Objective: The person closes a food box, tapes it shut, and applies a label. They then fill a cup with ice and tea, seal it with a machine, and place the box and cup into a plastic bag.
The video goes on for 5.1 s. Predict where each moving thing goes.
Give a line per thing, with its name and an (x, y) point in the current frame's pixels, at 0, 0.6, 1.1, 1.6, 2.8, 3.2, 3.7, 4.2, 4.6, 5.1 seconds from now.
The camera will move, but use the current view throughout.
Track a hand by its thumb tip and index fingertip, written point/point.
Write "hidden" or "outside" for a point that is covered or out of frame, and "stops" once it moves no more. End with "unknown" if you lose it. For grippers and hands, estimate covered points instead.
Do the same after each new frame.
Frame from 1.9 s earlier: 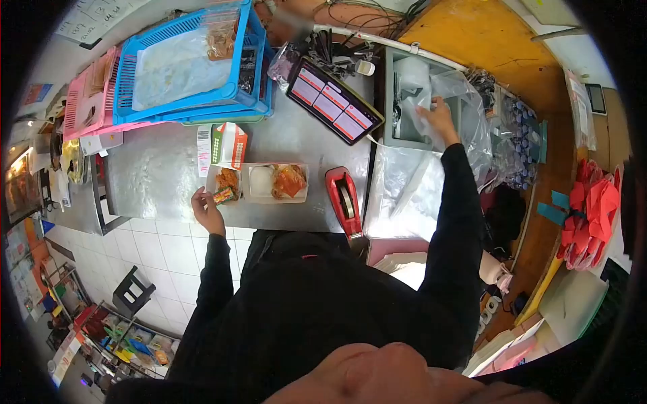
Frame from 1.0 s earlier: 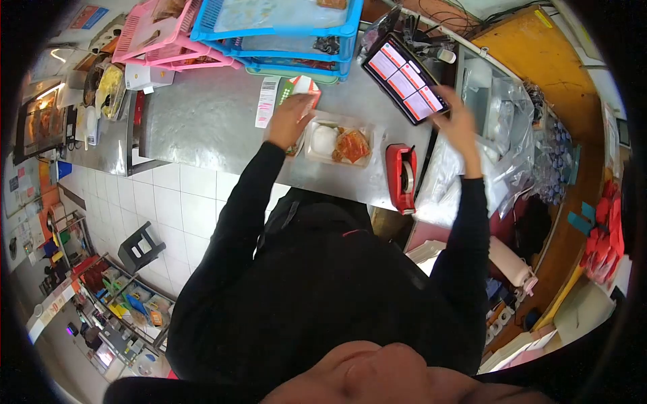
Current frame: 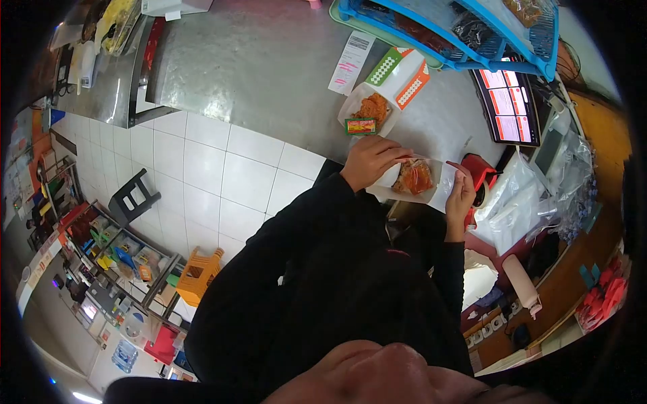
red cardboard meal box: (407, 178) (408, 177) (408, 179) (409, 177) (409, 175) (402, 177) (402, 170) (395, 172) (403, 171) (406, 170)
left hand: (402, 162)/(409, 151) (402, 165)/(406, 157) (401, 167)/(407, 157) (403, 163)/(406, 154) (388, 184)/(391, 173) (380, 179)/(374, 155) (381, 158)/(382, 153) (387, 171)/(374, 145) (392, 198)/(411, 201) (394, 195)/(426, 169)
right hand: (458, 171)/(452, 165) (458, 173)/(452, 166) (458, 173)/(452, 167) (458, 171)/(452, 165) (447, 176)/(440, 181) (422, 188)/(435, 172) (443, 186)/(432, 179) (425, 180)/(443, 168) (407, 207)/(415, 187) (401, 199)/(420, 181)

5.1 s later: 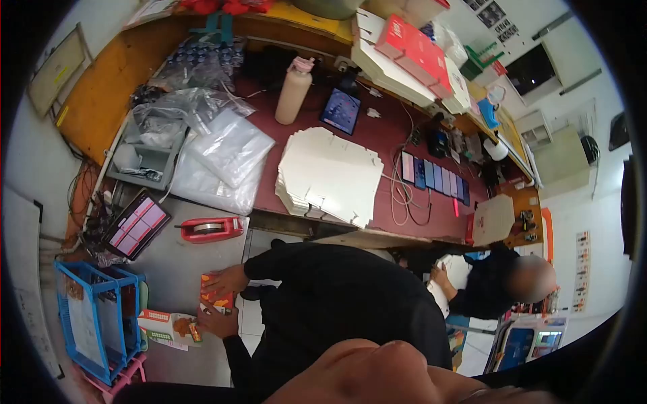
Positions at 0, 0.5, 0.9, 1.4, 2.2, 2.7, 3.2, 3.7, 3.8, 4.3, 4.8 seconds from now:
red cardboard meal box: (216, 295) (216, 295) (218, 289) (200, 272) (204, 281) (198, 289) stops
white, green and orange clamshell food box: (170, 328) (170, 328) (170, 328) (170, 328) (165, 330) (173, 325) (175, 270) (184, 273) (184, 276) (203, 275) (177, 287)
left hand: (233, 307)/(199, 298) (232, 307)/(196, 289) (234, 305)/(195, 288) (217, 284)/(176, 285) (192, 318)/(176, 329) (198, 345)/(189, 348) (184, 293)/(172, 286) (161, 288)/(153, 275) (165, 295)/(158, 282) (195, 301)/(201, 297) (166, 314)/(178, 306)
right hand: (234, 299)/(207, 301) (228, 217)/(230, 211) (234, 223)/(243, 218) (211, 288)/(220, 283) (175, 301)/(178, 296) (170, 324)/(163, 314) (173, 258)/(171, 242) (176, 247)/(179, 250) (175, 242)/(175, 246) (209, 263)/(209, 257) (162, 278)/(170, 262)

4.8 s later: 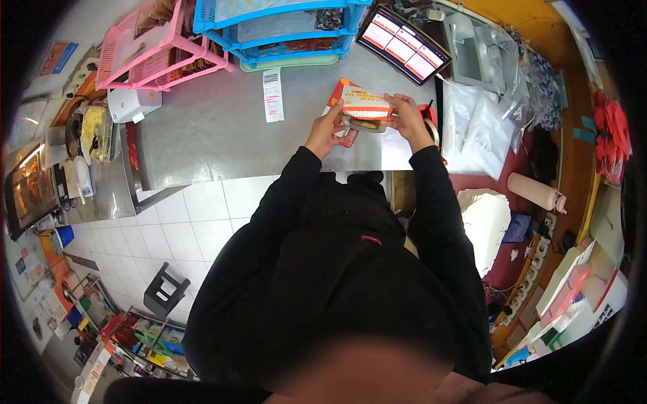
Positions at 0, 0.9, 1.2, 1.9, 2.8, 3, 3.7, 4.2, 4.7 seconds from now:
white, green and orange clamshell food box: (365, 109) (348, 105) (343, 106) (354, 112) (355, 109) (353, 119) (331, 108) (348, 126) (348, 126)
white printed order label: (273, 95) (273, 95) (273, 95) (273, 95) (273, 95) (273, 95) (273, 95) (320, 87) (355, 113)
left hand: (340, 102)/(344, 113) (338, 118)/(331, 115) (339, 120)/(331, 113) (355, 101)/(338, 101) (347, 94)/(353, 99) (337, 106)/(354, 112) (300, 98)/(288, 96) (327, 106)/(336, 94) (356, 143)/(370, 124)
right hand: (384, 95)/(392, 98) (362, 104)/(372, 73) (343, 127)/(332, 86) (444, 146)/(444, 145) (365, 121)/(383, 137) (357, 124)/(374, 134) (335, 100)/(340, 77) (404, 119)/(414, 113) (441, 143)/(438, 144)

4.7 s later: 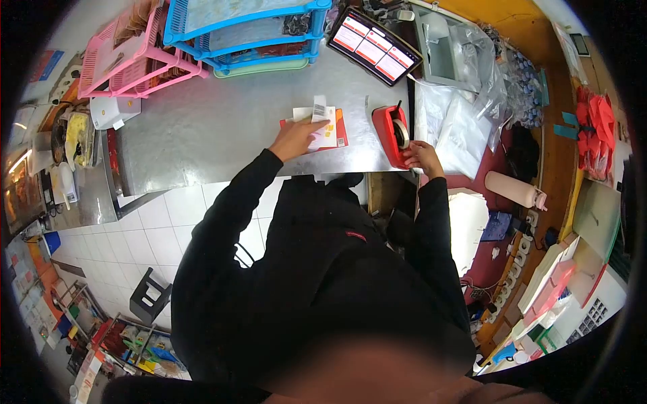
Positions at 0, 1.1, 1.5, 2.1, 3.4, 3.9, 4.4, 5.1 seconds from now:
white printed order label: (319, 116) (307, 137) (308, 133) (314, 132) hidden hidden hidden hidden
left hand: (321, 146)/(335, 127) (309, 151)/(308, 114) (308, 151)/(306, 110) (310, 156)/(307, 112) (260, 357)/(264, 357) (232, 367)/(233, 366) (189, 388)/(191, 385) (180, 392)/(184, 391)
right hand: (412, 143)/(409, 144) (300, 125)/(296, 124) (304, 131)/(315, 118) (335, 140)/(339, 129) (171, 328)/(168, 323) (181, 392)/(182, 392) (165, 399)/(163, 399) (160, 400)/(160, 402)

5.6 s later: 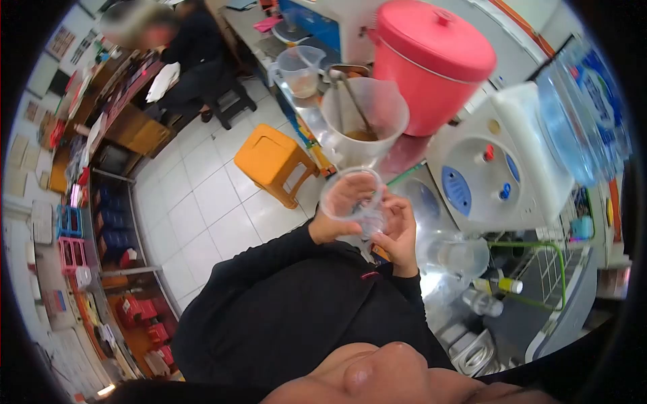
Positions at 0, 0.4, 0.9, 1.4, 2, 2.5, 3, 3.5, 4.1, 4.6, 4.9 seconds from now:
clear plastic cup: (356, 203) (233, 119) (239, 65) (275, 47) (300, 63) (317, 58) (314, 53) (310, 55) (308, 58) (313, 50) (309, 42)
pink ice bucket lid: (437, 37) (437, 37) (449, 39) outside (465, 7) stops
metal ice scoop: hidden hidden hidden hidden (411, 71) (411, 71) (412, 91) (417, 87) (413, 80) (416, 21) (411, 13)
left hand: (356, 240)/(368, 174) (227, 117)/(222, 98) (240, 65)/(232, 52) (269, 54)/(261, 35) (297, 63)/(298, 42) (317, 57)/(329, 34) (317, 49)/(324, 32) (311, 51)/(318, 34) (307, 56)/(314, 36) (305, 47)/(311, 27) (300, 41)/(306, 23)
right hand: (378, 238)/(393, 206) (437, 10)/(446, 9) (461, 24)/(468, 30) (490, 3)/outside (453, 20)/(454, 16) (422, 41)/(421, 38) (415, 90)/(415, 91) (425, 89)/(427, 89) (420, 91)/(422, 94) (431, 37)/(439, 40) (430, 29)/(439, 31)

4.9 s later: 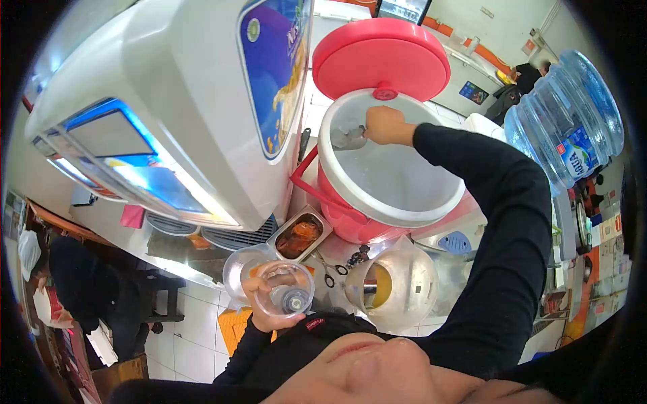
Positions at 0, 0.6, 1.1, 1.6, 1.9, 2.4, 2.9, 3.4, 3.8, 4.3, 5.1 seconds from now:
clear plastic cup: (284, 290) (338, 199) (391, 132) (367, 119) (361, 112) (347, 111) (356, 117) (379, 131) (377, 123) (368, 145) (159, 341)
pink ice bucket lid: (381, 59) (381, 59) (381, 59) (381, 59) (381, 59) (381, 59) (381, 59) (381, 59) (381, 59) (382, 62) (414, 128)
metal ice scoop: (350, 137) (382, 134) (448, 99) (381, 141) (362, 153) (372, 140) (405, 128) (421, 114) (410, 130) hidden hidden
left hand: (308, 323)/(269, 283) (361, 225)/(304, 159) (409, 150)/(354, 87) (387, 135)/(327, 86) (388, 124)/(315, 82) (378, 115)/(298, 89) (383, 122)/(311, 88) (399, 144)/(344, 85) (398, 135)/(341, 83) (396, 168)/(323, 109) (180, 349)/(135, 330)
right hand: (368, 136)/(376, 130) (404, 141)/(400, 137) (463, 84)/(459, 74) (358, 189)/(365, 187) (364, 150)/(371, 147) (381, 140)/(386, 142) (416, 131)/(412, 129) (439, 100)/(437, 90) (423, 117)/(424, 110) (387, 94)/(384, 78) (430, 86)/(434, 94)

